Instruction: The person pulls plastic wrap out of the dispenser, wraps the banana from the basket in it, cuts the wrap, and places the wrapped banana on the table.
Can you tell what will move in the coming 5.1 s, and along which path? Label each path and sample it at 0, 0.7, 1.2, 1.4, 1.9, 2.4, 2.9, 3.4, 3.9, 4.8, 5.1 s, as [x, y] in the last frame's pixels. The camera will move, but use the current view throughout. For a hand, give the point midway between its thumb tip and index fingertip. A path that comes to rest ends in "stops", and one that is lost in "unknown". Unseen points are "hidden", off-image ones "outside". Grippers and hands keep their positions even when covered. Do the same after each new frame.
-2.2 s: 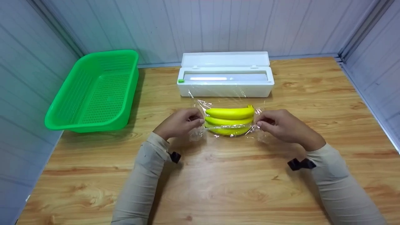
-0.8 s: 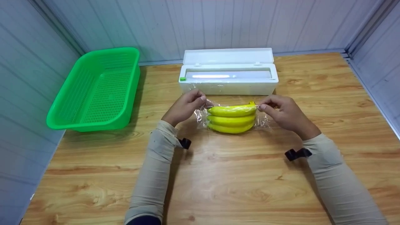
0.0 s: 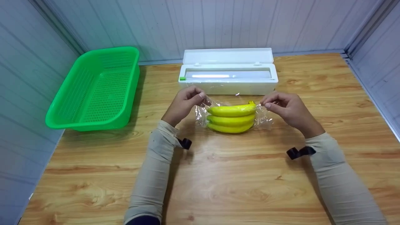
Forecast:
left hand: [204, 94] [202, 91] [202, 92] [202, 92] [202, 92] [201, 93] [201, 93] [203, 96] [205, 101] [190, 88] [210, 95]
right hand: [263, 104] [262, 101] [262, 100] [265, 100] [268, 98] [268, 97] [268, 97] [267, 97] [266, 99] [266, 98] [271, 93]

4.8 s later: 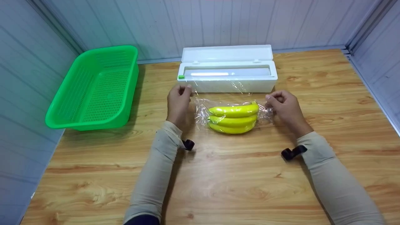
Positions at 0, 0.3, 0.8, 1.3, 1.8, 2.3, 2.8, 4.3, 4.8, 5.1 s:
left hand: [189, 87] [209, 93] [222, 108] [222, 107] [216, 109] [208, 118] [205, 117] [202, 109] [206, 112] [207, 117]
right hand: [265, 96] [270, 91] [277, 90] [247, 104] [236, 113] stops

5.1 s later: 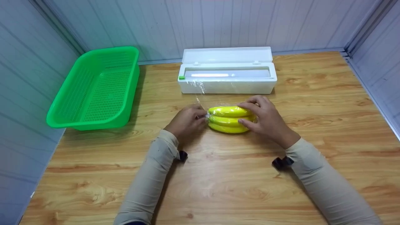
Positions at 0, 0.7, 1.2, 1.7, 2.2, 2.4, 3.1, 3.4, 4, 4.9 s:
left hand: [207, 117] [206, 115] [203, 110] [206, 110] [207, 110] [207, 110] [206, 108] [208, 110] [204, 106] [190, 84]
right hand: [236, 112] [236, 112] [236, 112] [236, 112] [236, 112] [236, 112] [237, 112] [237, 112] [238, 109] [242, 98]

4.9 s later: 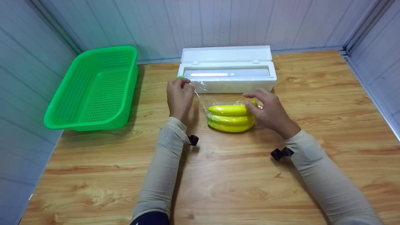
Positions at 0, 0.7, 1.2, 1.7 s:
right hand: [242, 98] [234, 93] [225, 85] [217, 77]

